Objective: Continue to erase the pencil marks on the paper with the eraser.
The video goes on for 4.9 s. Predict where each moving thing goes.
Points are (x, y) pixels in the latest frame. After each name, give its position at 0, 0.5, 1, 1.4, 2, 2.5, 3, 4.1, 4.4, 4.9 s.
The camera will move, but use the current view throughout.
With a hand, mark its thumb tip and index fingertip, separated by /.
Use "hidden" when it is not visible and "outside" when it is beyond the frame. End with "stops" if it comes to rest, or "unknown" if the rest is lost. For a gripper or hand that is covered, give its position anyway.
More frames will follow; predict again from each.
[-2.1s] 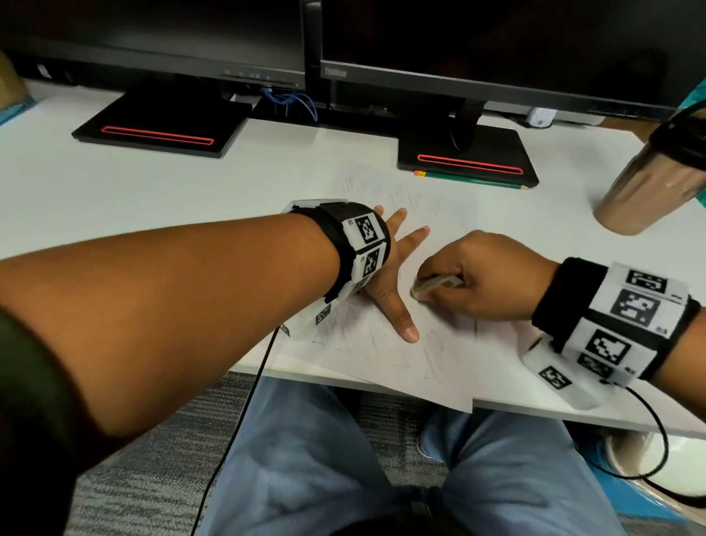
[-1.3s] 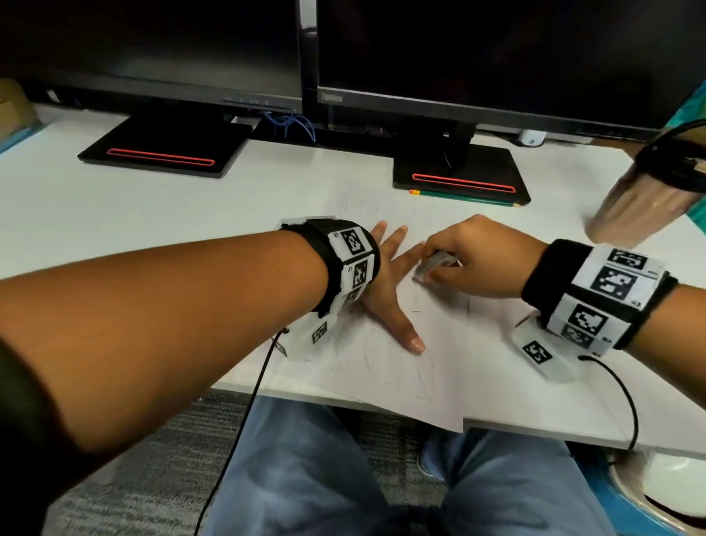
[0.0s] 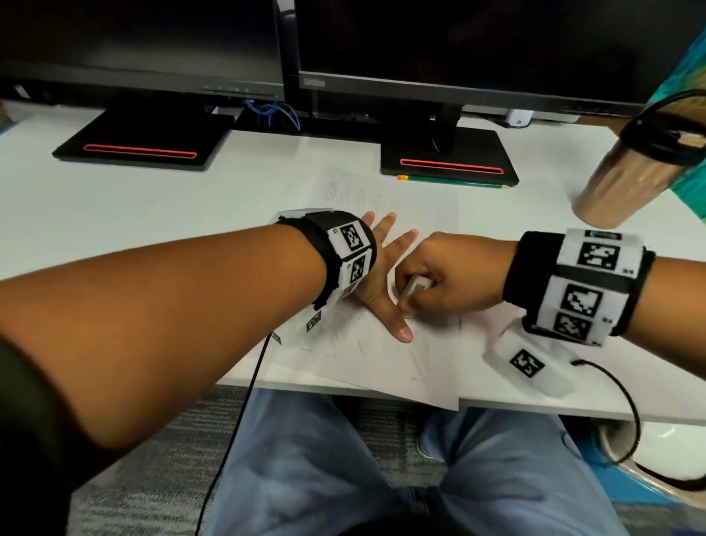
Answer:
white eraser: (413, 290) (418, 295) (468, 258) (355, 343) (448, 299) (397, 289) (381, 268) (430, 243) (421, 251) (416, 251)
sheet of paper with pencil marks: (379, 284) (380, 282) (372, 287) (369, 284) (368, 285) (389, 294) (397, 287) (412, 287) stops
left hand: (405, 336)/(410, 233) (406, 335)/(411, 226) (401, 337)/(407, 227) (339, 350)/(355, 232) (340, 350)/(354, 233) (359, 359)/(375, 240) (363, 356)/(376, 240) (409, 330)/(407, 227) stops
right hand: (402, 299)/(403, 302) (404, 308)/(407, 311) (455, 267)/(448, 268) (358, 336)/(351, 336) (449, 294)/(448, 282) (405, 280)/(397, 267) (387, 263)/(394, 247) (419, 251)/(417, 254) (409, 255)/(404, 256) (404, 257)/(399, 257)

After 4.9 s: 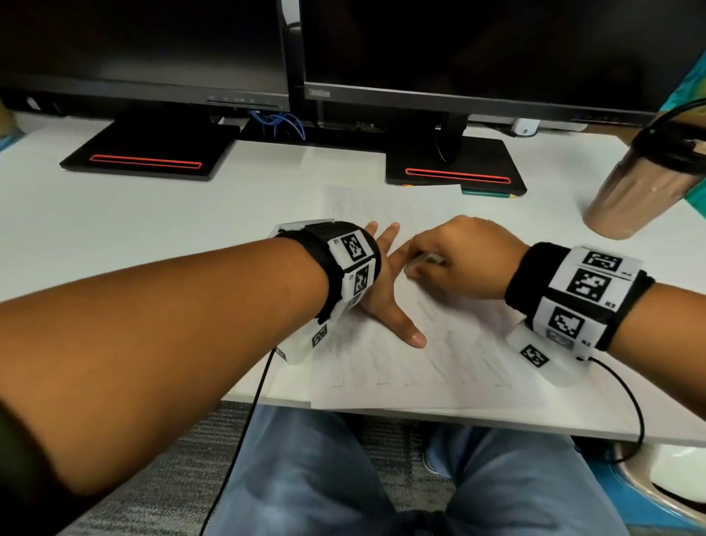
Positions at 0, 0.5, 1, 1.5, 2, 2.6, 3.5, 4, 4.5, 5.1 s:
white eraser: (422, 262) (431, 260) (432, 266) (428, 279) (430, 288) (436, 282) (438, 265) (435, 293) (430, 303) (440, 290)
right hand: (410, 268)/(405, 268) (418, 265)/(417, 269) (419, 270)/(419, 273) (414, 284)/(416, 286) (413, 294)/(413, 295) (419, 288)/(418, 290) (426, 273)/(421, 267) (417, 301)/(421, 300) (416, 307)/(418, 311) (423, 297)/(422, 297)

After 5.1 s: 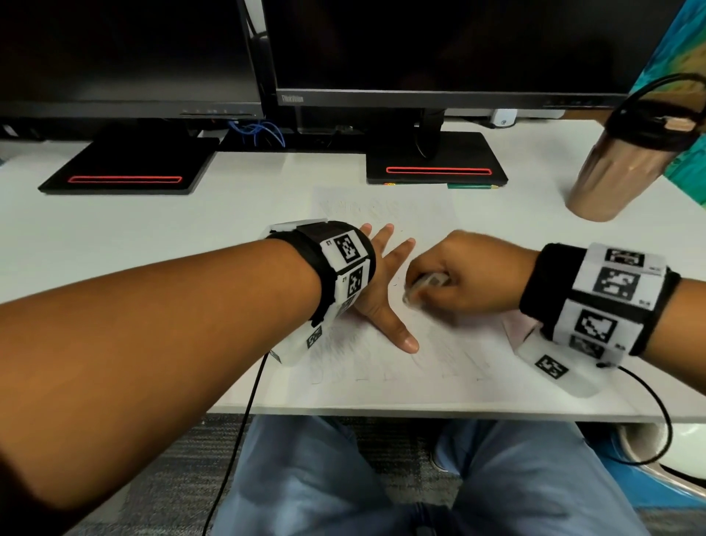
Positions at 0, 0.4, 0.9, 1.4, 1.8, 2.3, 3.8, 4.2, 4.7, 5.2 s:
white eraser: (424, 285) (423, 295) (426, 294) (434, 293) (443, 264) (419, 254) (404, 262) (389, 282) (397, 286) (405, 277)
sheet of paper with pencil marks: (403, 296) (402, 297) (402, 296) (403, 293) (426, 297) (415, 298) stops
left hand: (411, 347)/(409, 237) (411, 345)/(408, 237) (411, 346)/(408, 236) (410, 344)/(409, 235) (438, 341)/(415, 229) (398, 341)/(396, 234) (400, 337)/(397, 237) (398, 337)/(392, 245) (401, 337)/(395, 239) (401, 336)/(395, 237)
right hand: (407, 293)/(407, 293) (405, 302)/(406, 302) (409, 301)/(411, 302) (418, 297)/(422, 299) (438, 252)/(443, 261) (403, 265)/(412, 262) (394, 269)/(387, 270) (384, 284)/(380, 291) (388, 291)/(389, 296) (396, 283)/(398, 290)

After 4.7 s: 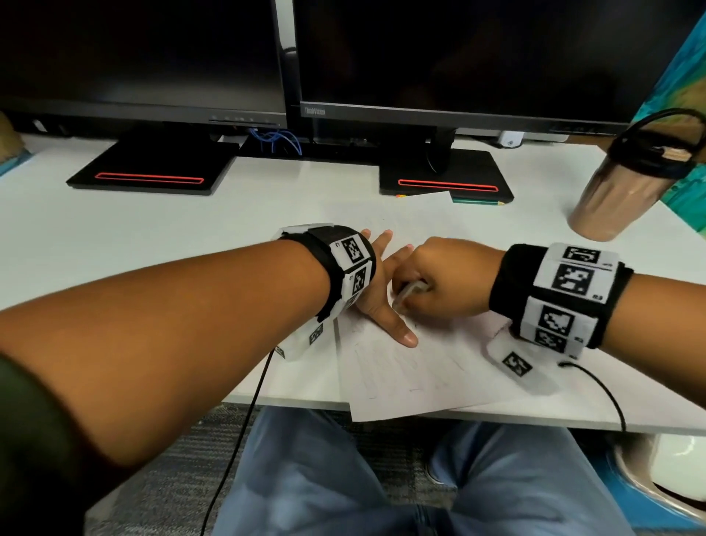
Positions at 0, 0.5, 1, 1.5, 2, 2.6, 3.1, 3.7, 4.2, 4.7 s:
white eraser: (408, 292) (416, 284) (423, 277) (427, 279) (429, 280) (431, 279) (421, 302) (430, 295) (437, 290) (434, 300)
left hand: (410, 341)/(406, 248) (410, 339)/(406, 246) (411, 340)/(407, 244) (411, 340)/(407, 243) (411, 342)/(407, 242) (418, 358)/(420, 253) (418, 360)/(419, 264) (418, 360)/(421, 258) stops
right hand: (399, 295)/(400, 301) (408, 288)/(409, 295) (414, 283)/(411, 288) (415, 286)/(413, 290) (415, 291)/(415, 294) (421, 284)/(415, 287) (412, 305)/(418, 314) (420, 300)/(428, 308) (425, 298)/(427, 306) (421, 307)/(428, 313)

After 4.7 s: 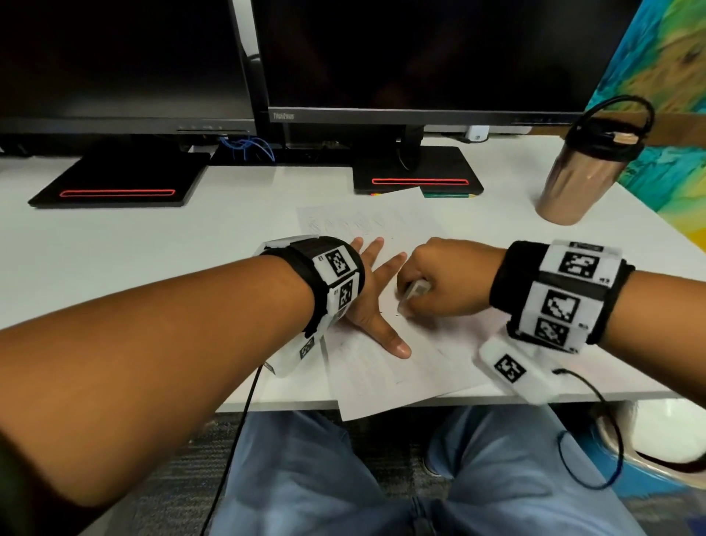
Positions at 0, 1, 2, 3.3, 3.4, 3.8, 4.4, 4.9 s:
white eraser: (413, 292) (428, 295) (451, 301) (379, 262) (375, 269) (369, 269) (366, 266) (371, 269)
left hand: (402, 351)/(398, 254) (346, 359)/(338, 250) (347, 361)/(347, 252) (372, 349)/(366, 245) (372, 348)/(364, 245) (372, 347)/(359, 242) stops
right hand: (401, 300)/(408, 305) (426, 293)/(429, 286) (452, 304)/(445, 276) (370, 269)/(373, 275) (366, 274)/(366, 278) (360, 273)/(358, 275) (359, 272)/(349, 271) (359, 276)/(360, 276)

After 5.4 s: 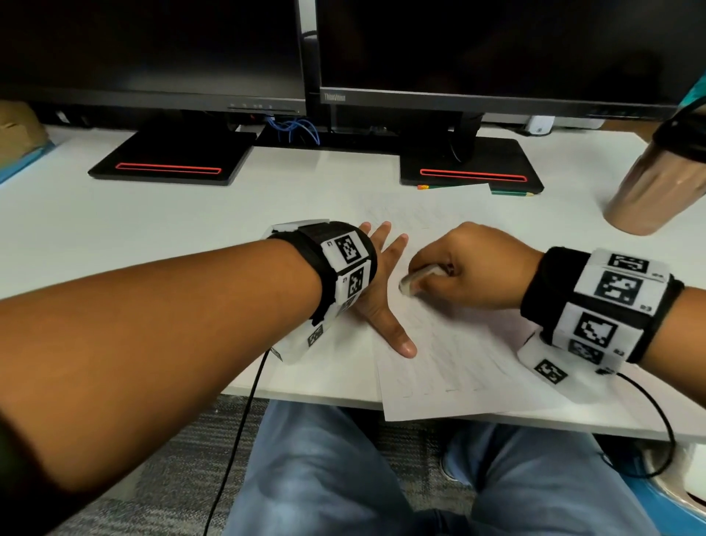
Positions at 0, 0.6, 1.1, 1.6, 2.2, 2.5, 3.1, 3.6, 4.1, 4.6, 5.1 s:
white eraser: (419, 277) (424, 273) (429, 275) (420, 294) (442, 252) (422, 279) (427, 276) (421, 296) (424, 299) (435, 287) (442, 243)
left hand: (409, 350)/(402, 232) (409, 348)/(401, 231) (408, 349)/(400, 231) (409, 347)/(401, 231) (421, 344)/(416, 230) (416, 348)/(419, 244) (417, 351)/(420, 244) (415, 349)/(419, 249) (416, 350)/(419, 243) (416, 350)/(420, 241) (423, 346)/(425, 228)
right hand: (407, 280)/(408, 282) (409, 278)/(416, 281) (415, 279)/(420, 284) (409, 296)/(405, 299) (436, 255)/(432, 255) (415, 282)/(407, 278) (413, 286)/(408, 280) (410, 303)/(410, 301) (414, 306)/(418, 306) (418, 304)/(419, 307) (430, 251)/(438, 251)

